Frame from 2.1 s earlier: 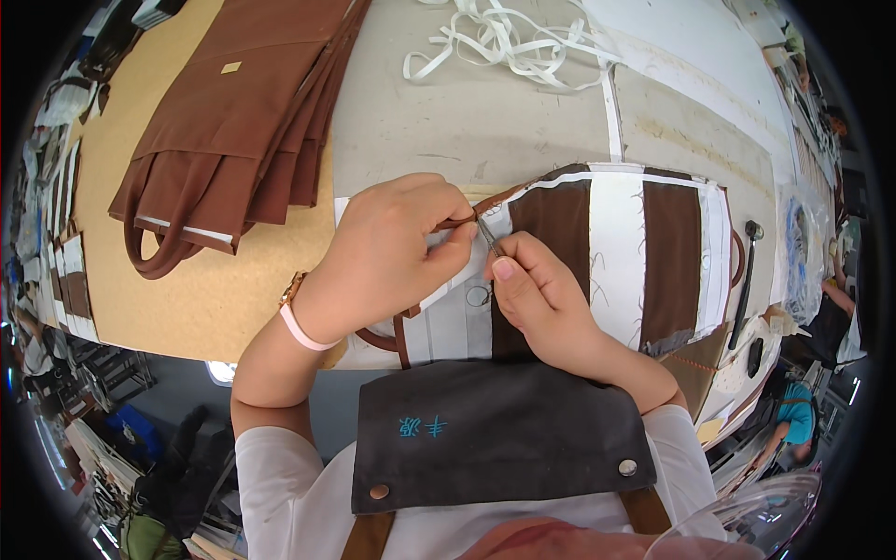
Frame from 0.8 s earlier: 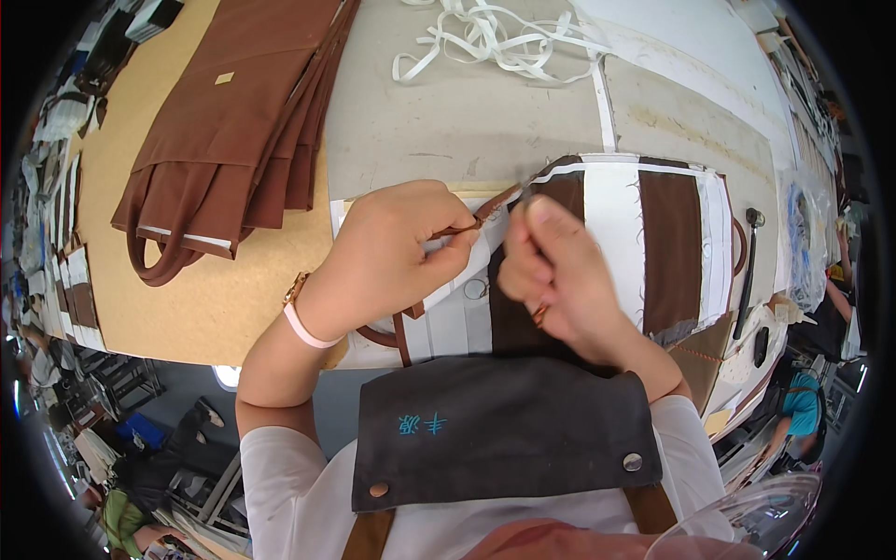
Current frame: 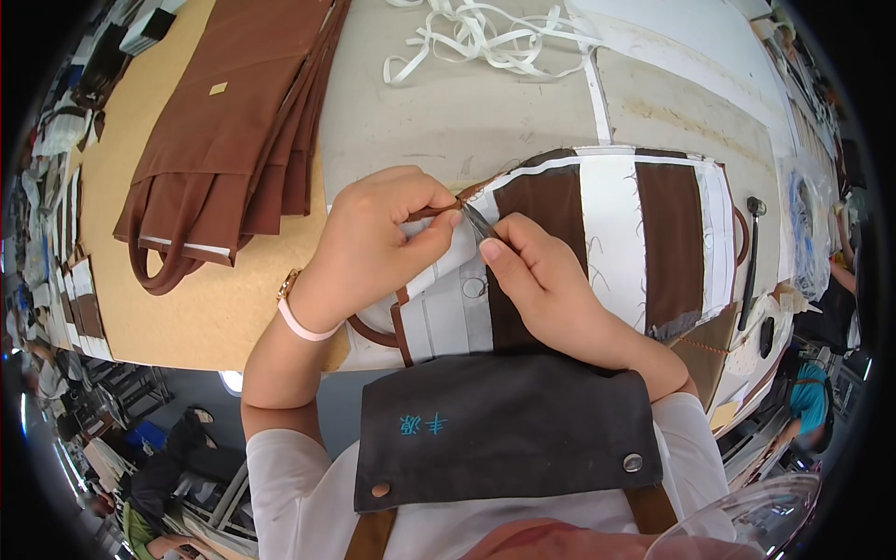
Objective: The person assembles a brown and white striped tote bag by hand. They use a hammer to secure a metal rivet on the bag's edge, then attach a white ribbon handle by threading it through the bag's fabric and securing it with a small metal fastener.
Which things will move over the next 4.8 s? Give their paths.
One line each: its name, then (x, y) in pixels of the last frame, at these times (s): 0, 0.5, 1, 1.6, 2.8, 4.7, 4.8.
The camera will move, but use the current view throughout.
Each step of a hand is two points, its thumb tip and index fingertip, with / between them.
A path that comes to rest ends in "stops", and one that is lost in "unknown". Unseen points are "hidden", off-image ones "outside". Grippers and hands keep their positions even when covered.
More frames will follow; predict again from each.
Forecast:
small metal thread snips: (482, 225) (483, 218) (486, 211) (485, 215) (483, 205) (753, 230) (751, 228)
left hand: (444, 220)/(441, 215) (449, 221)/(444, 217) (446, 216)/(436, 212) (447, 220)/(440, 215) (451, 217)/(438, 214) (395, 161)/(390, 158) (391, 162)/(386, 158)
right hand: (483, 245)/(497, 259) (480, 236)/(494, 251) (493, 217)/(499, 258) (490, 231)/(514, 249) (488, 217)/(513, 239) (750, 240)/(754, 239) (753, 238)/(757, 234)

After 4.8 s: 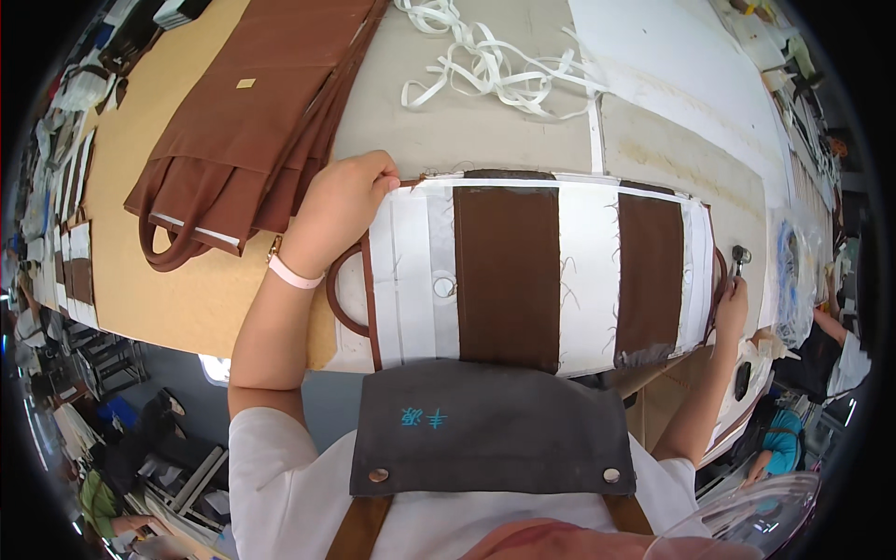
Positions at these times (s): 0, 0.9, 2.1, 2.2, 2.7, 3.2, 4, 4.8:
brown and white striped tote bag panel: (553, 273) (510, 249) (513, 247) (514, 247) (520, 253) (524, 254) (522, 254) (544, 254)
left hand: (391, 182)/(387, 177) (411, 246)/(419, 201) (405, 235)/(406, 189) (406, 233)/(411, 187) (400, 229)/(420, 194) (413, 239)/(426, 194) (411, 238)/(420, 188) (436, 252)/(447, 197)
right hand: (734, 282)/(739, 278) (442, 201)/(428, 186) (449, 203)/(430, 197) (451, 196)/(437, 190) (452, 179)/(445, 178) (457, 189)/(456, 184) (464, 213)/(448, 196) (466, 198)/(463, 191)

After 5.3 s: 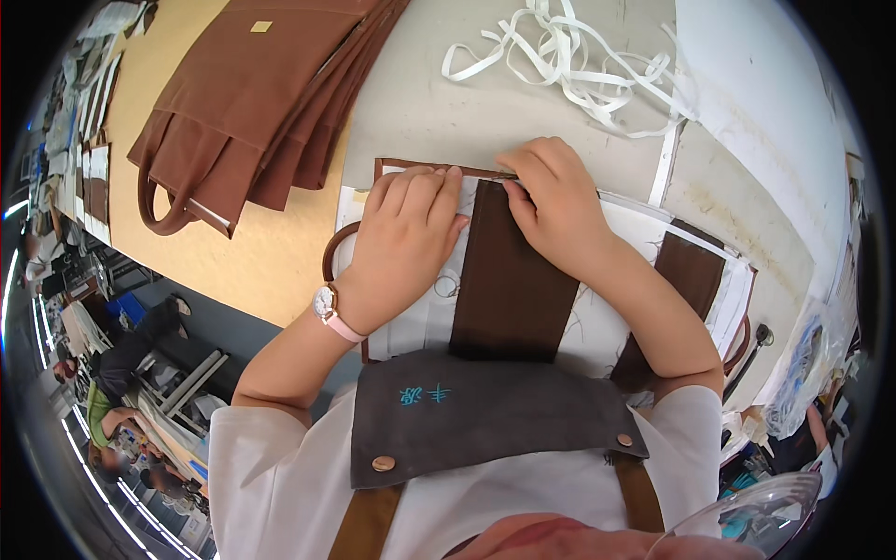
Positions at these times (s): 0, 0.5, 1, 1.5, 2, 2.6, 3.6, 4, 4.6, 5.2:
left hand: (453, 221)/(461, 169) (460, 217)/(466, 167) (479, 212)/(480, 168) (495, 220)/(505, 175) (496, 230)/(507, 185) (488, 234)/(500, 184) (489, 235)/(508, 188) (485, 229)/(494, 180) (513, 237)/(543, 194) (521, 237)/(539, 190)
right hand: (510, 190)/(501, 173) (509, 195)/(505, 189) (506, 188)/(495, 172) (538, 181)/(535, 171) (544, 200)/(542, 190) (547, 198)/(544, 185) (547, 212)/(535, 199) (532, 210)/(521, 194) (574, 192)/(574, 186) (566, 196)/(566, 190)

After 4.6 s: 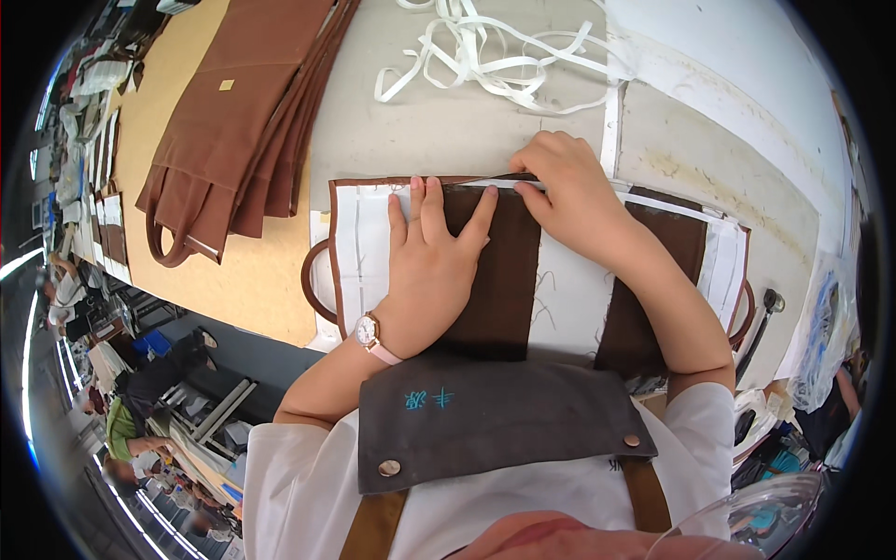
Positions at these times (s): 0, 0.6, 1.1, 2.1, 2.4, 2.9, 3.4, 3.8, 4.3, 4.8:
brown and white striped tote bag panel: (543, 273) (544, 275) (543, 274) (552, 278) (555, 276) (563, 277) (568, 271) (570, 269) (565, 280) (549, 279)
left hand: (472, 236)/(490, 189) (479, 234)/(485, 186) (468, 229)/(458, 180) (505, 232)/(514, 183) (478, 227)/(482, 177) (529, 220)/(525, 173) (532, 210)/(546, 192) (545, 214)/(576, 180) (530, 213)/(547, 176) (560, 232)/(591, 202)
right hand: (523, 182)/(520, 175) (515, 187)/(512, 181) (530, 221)/(530, 216) (545, 223)/(543, 214) (543, 223)/(540, 210) (574, 203)/(564, 192) (615, 201)/(606, 186) (614, 216)/(611, 210) (603, 209)/(580, 186) (616, 196)/(619, 191)

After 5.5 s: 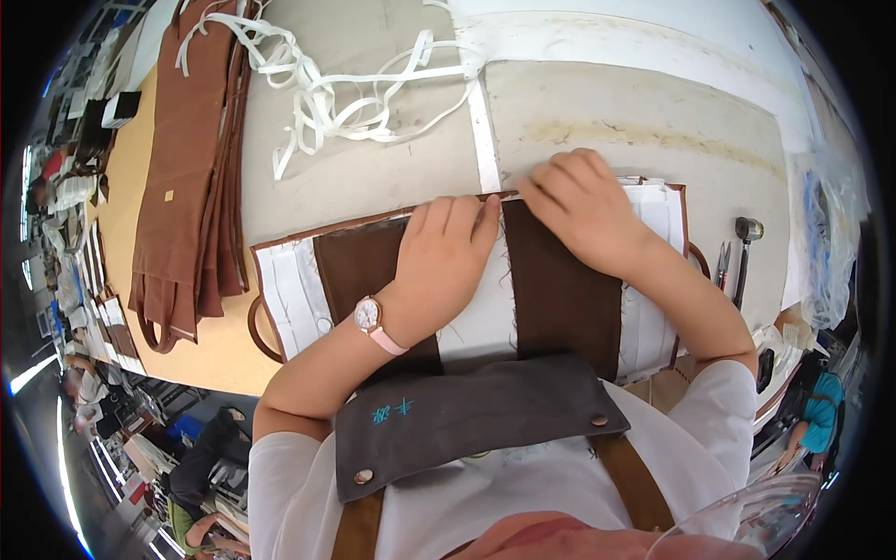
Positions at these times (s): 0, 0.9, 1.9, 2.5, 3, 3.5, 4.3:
brown and white striped tote bag panel: (476, 283) (483, 284) (484, 283) (483, 281) (484, 277) (467, 267) (466, 267)
left hand: (480, 236)/(490, 201) (515, 265)/(525, 207) (513, 265)/(530, 206) (509, 262)/(528, 204) (512, 255)/(524, 199) (524, 252)/(527, 199) (520, 240)/(517, 187)
right hand: (546, 212)/(538, 196) (567, 214)/(563, 198) (566, 213)/(569, 205) (584, 205)/(575, 196) (604, 221)/(590, 202) (582, 204)/(570, 185) (552, 221)/(537, 201)

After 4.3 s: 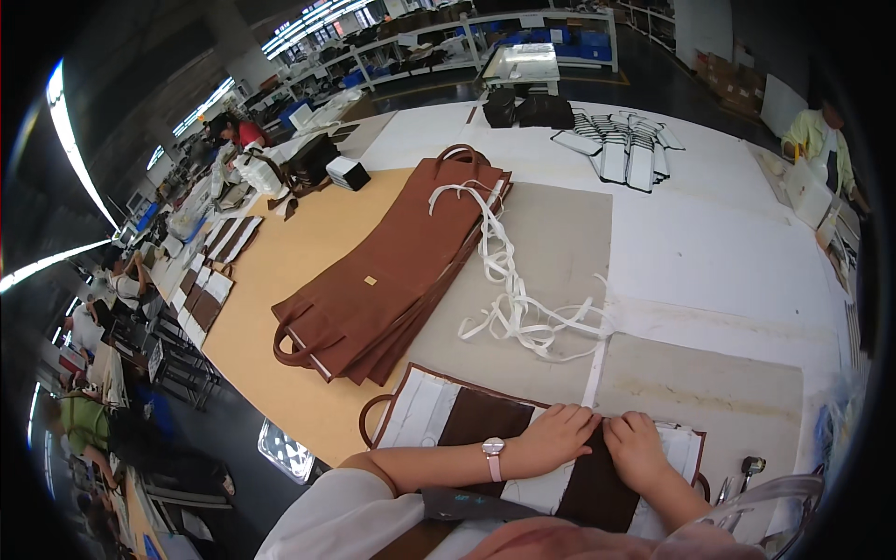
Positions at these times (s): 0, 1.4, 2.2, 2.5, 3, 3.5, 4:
brown and white striped tote bag panel: (539, 459) (543, 459) (552, 466) (554, 465) (556, 465) (554, 463) (561, 460)
left hand: (583, 453)/(598, 417) (605, 463)/(624, 426) (586, 463)/(609, 425) (583, 463)/(605, 425) (591, 464)/(615, 428) (585, 456)/(608, 423) (595, 462)/(621, 426)
right hand: (610, 446)/(606, 430) (635, 428)/(634, 420) (632, 447)/(629, 436) (632, 443)/(626, 430) (630, 430)/(631, 423) (629, 451)/(628, 442) (643, 436)/(642, 424)

